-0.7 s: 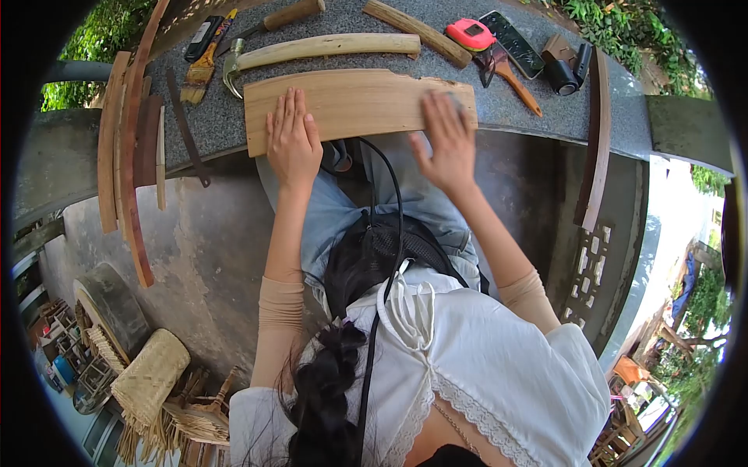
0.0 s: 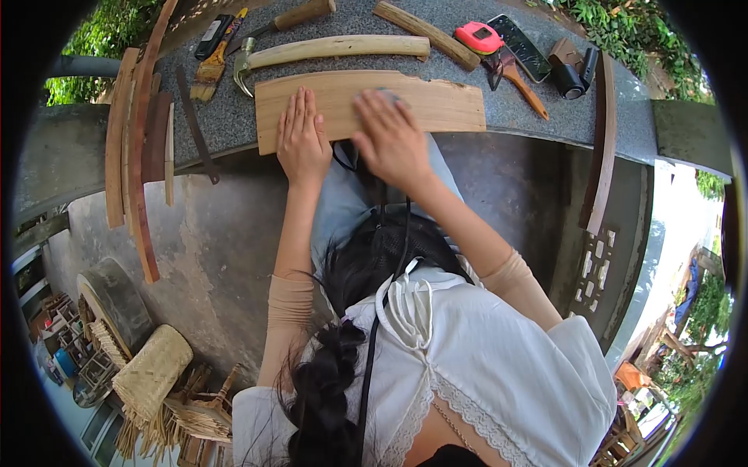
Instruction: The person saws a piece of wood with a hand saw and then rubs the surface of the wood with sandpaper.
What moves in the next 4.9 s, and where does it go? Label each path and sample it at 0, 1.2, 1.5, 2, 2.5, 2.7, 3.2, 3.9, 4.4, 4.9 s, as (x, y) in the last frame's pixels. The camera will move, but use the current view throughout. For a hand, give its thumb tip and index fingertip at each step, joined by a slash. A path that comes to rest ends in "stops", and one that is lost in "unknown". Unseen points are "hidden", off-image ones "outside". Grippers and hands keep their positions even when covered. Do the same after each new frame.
small grey-blue piece of sandpaper: (385, 104) (425, 97) (477, 107) (450, 99) (413, 90) (314, 105) (324, 98) (449, 96) (411, 108) (405, 115)
left hand: (318, 114)/(309, 89) (318, 116)/(309, 91) (317, 116)/(307, 91) (311, 133)/(307, 112) (306, 147)/(307, 132) (305, 149)/(307, 135) (314, 142)/(310, 131) stops
right hand: (358, 135)/(367, 98) (388, 117)/(407, 81) (434, 118)/(460, 87) (403, 118)/(418, 83) (384, 113)/(388, 78) (303, 138)/(302, 99) (322, 120)/(322, 84) (418, 113)/(434, 82) (394, 127)/(408, 92) (391, 142)/(393, 106)

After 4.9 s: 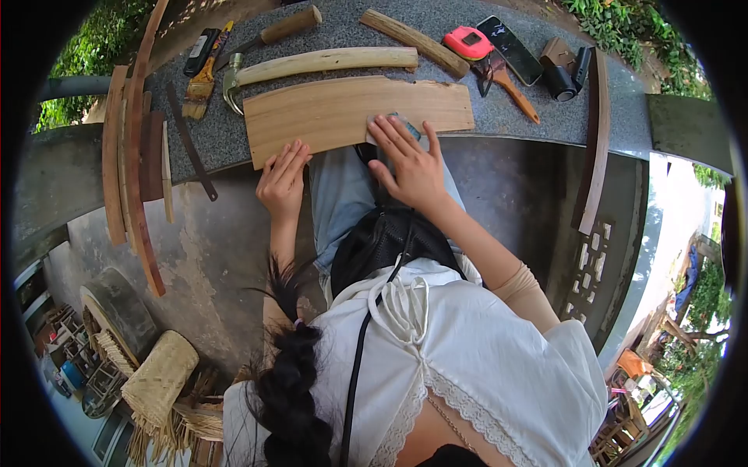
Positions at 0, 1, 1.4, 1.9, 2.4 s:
small grey-blue piece of sandpaper: (394, 130) (343, 120) (408, 108) (378, 102) (372, 103)
left hand: (303, 156)/(303, 146) (325, 148)/(316, 124) (420, 134)/(404, 96) (405, 130)/(379, 92) (404, 131)/(374, 93)
right hand: (382, 157)/(383, 121) (379, 118)/(384, 86) (445, 104)/(440, 110) stops

